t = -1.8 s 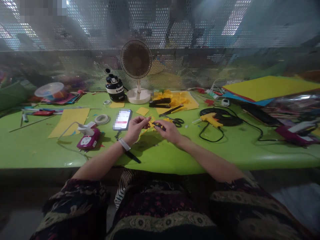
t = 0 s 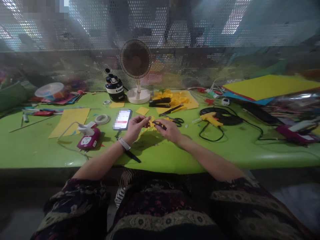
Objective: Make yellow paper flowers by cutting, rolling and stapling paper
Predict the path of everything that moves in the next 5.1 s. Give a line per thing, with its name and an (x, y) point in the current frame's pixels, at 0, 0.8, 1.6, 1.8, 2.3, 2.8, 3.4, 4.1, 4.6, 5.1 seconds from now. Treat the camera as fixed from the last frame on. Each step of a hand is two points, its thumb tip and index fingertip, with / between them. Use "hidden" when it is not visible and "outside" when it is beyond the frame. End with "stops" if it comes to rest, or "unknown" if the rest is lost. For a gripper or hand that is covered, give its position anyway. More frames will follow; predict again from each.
blue pen: (160, 125) (161, 124) (160, 125) (160, 125) (160, 126) (159, 126) (158, 126) (167, 121) (164, 125) (164, 126)
left hand: (149, 119)/(148, 121) (150, 119)/(149, 119) (147, 116)/(146, 116) (148, 116)/(147, 117) (150, 117)/(149, 119) (147, 116)/(147, 118) (145, 115)/(146, 117) (153, 123)/(153, 122) (155, 125)/(155, 124) (155, 126)/(154, 123)
right hand: (155, 126)/(152, 122) (156, 126)/(151, 121) (155, 126)/(153, 123) (155, 126)/(153, 123) (154, 127)/(152, 124) (154, 129)/(152, 126) (155, 129)/(152, 127) (160, 122)/(161, 121) (157, 126)/(155, 122) (158, 126)/(155, 123)

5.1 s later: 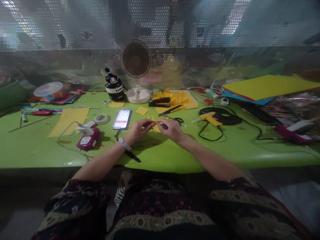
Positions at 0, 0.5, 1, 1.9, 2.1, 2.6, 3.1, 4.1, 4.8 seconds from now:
blue pen: (163, 125) (163, 125) (163, 126) (163, 125) (161, 128) (161, 140) stops
rolled yellow paper flower piece: (156, 123) (156, 123) (155, 122) (154, 123) (141, 111) (143, 115) (149, 121) (146, 122) (155, 123)
left hand: (154, 126)/(154, 123) (155, 126)/(155, 122) (154, 126)/(155, 121) (150, 119)/(149, 120) (141, 109)/(140, 110) (144, 113)/(143, 114) (149, 120)/(148, 120) (146, 122)/(144, 123) (150, 123)/(150, 120)
right hand: (158, 125)/(155, 122) (157, 126)/(154, 124) (157, 125)/(154, 125) (156, 126)/(154, 122) (157, 131)/(156, 130) (165, 121)/(164, 122) (170, 121)/(170, 120) (166, 121)/(164, 121) (163, 125)/(162, 125)

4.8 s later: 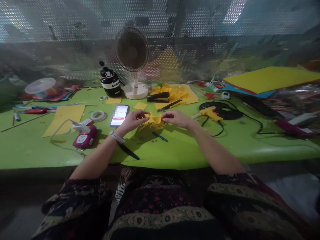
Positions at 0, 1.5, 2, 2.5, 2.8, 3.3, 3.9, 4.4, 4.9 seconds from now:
yellow hot glue gun: (211, 113) (209, 112) (207, 96) (171, 107) (167, 113) (162, 116) stops
rolled yellow paper flower piece: (154, 119) (152, 117) (151, 116) (148, 112) stops
right hand: (162, 121)/(161, 121) (207, 119)/(211, 115) (189, 103)/(192, 104) (164, 117)/(166, 116) (161, 123)/(164, 122) (159, 124)/(162, 123) stops

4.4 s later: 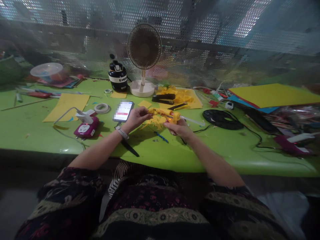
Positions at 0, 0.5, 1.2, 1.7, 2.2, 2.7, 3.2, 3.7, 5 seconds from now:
yellow hot glue gun: (169, 116) (169, 116) (169, 116) (169, 116) (166, 118) (197, 108) (202, 113) (209, 120) (209, 120)
rolled yellow paper flower piece: (152, 111) (152, 112) (152, 112) (152, 112) (151, 109) (152, 108) (151, 107) (151, 103) (148, 117)
left hand: (153, 115)/(148, 116) (153, 116)/(149, 116) (153, 116)/(149, 116) (153, 116)/(148, 116) (151, 111)/(146, 112) (151, 111)/(146, 112) (151, 110)/(147, 111) (151, 107)/(149, 107) (141, 124)/(143, 122)
right hand: (162, 124)/(166, 124) (162, 124)/(166, 125) (162, 124)/(166, 125) (161, 124)/(165, 124) (161, 128)/(164, 125) (193, 116)/(199, 114) unknown

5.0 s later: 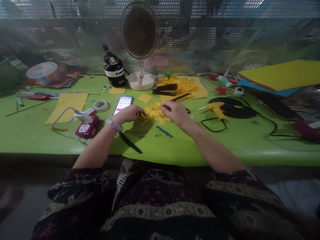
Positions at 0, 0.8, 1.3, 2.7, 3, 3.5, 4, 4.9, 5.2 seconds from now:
rolled yellow paper flower piece: (149, 112) (155, 107) (155, 109) stops
left hand: (142, 119)/(145, 117) (150, 110)/(148, 109) (152, 109)/(150, 110) stops

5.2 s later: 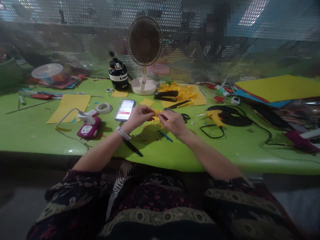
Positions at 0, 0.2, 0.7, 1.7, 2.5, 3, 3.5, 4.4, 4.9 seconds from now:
rolled yellow paper flower piece: (157, 114) (156, 114) (156, 114) (156, 107) (158, 107) (157, 107) (157, 107) (177, 94) (192, 89)
left hand: (156, 114)/(153, 114) (156, 114)/(153, 114) (156, 114)/(153, 115) (152, 107)/(150, 103) (154, 111)/(152, 110) (154, 112)/(153, 111) (154, 112)/(152, 111) (154, 113)/(154, 110) (155, 117)/(156, 113)
right hand: (159, 116)/(157, 117) (159, 116)/(157, 117) (159, 116)/(157, 117) (162, 110)/(160, 111) (162, 111)/(159, 110) (161, 111)/(159, 111) (162, 110)/(160, 110) (178, 98)/(177, 98) (194, 92)/(194, 92)

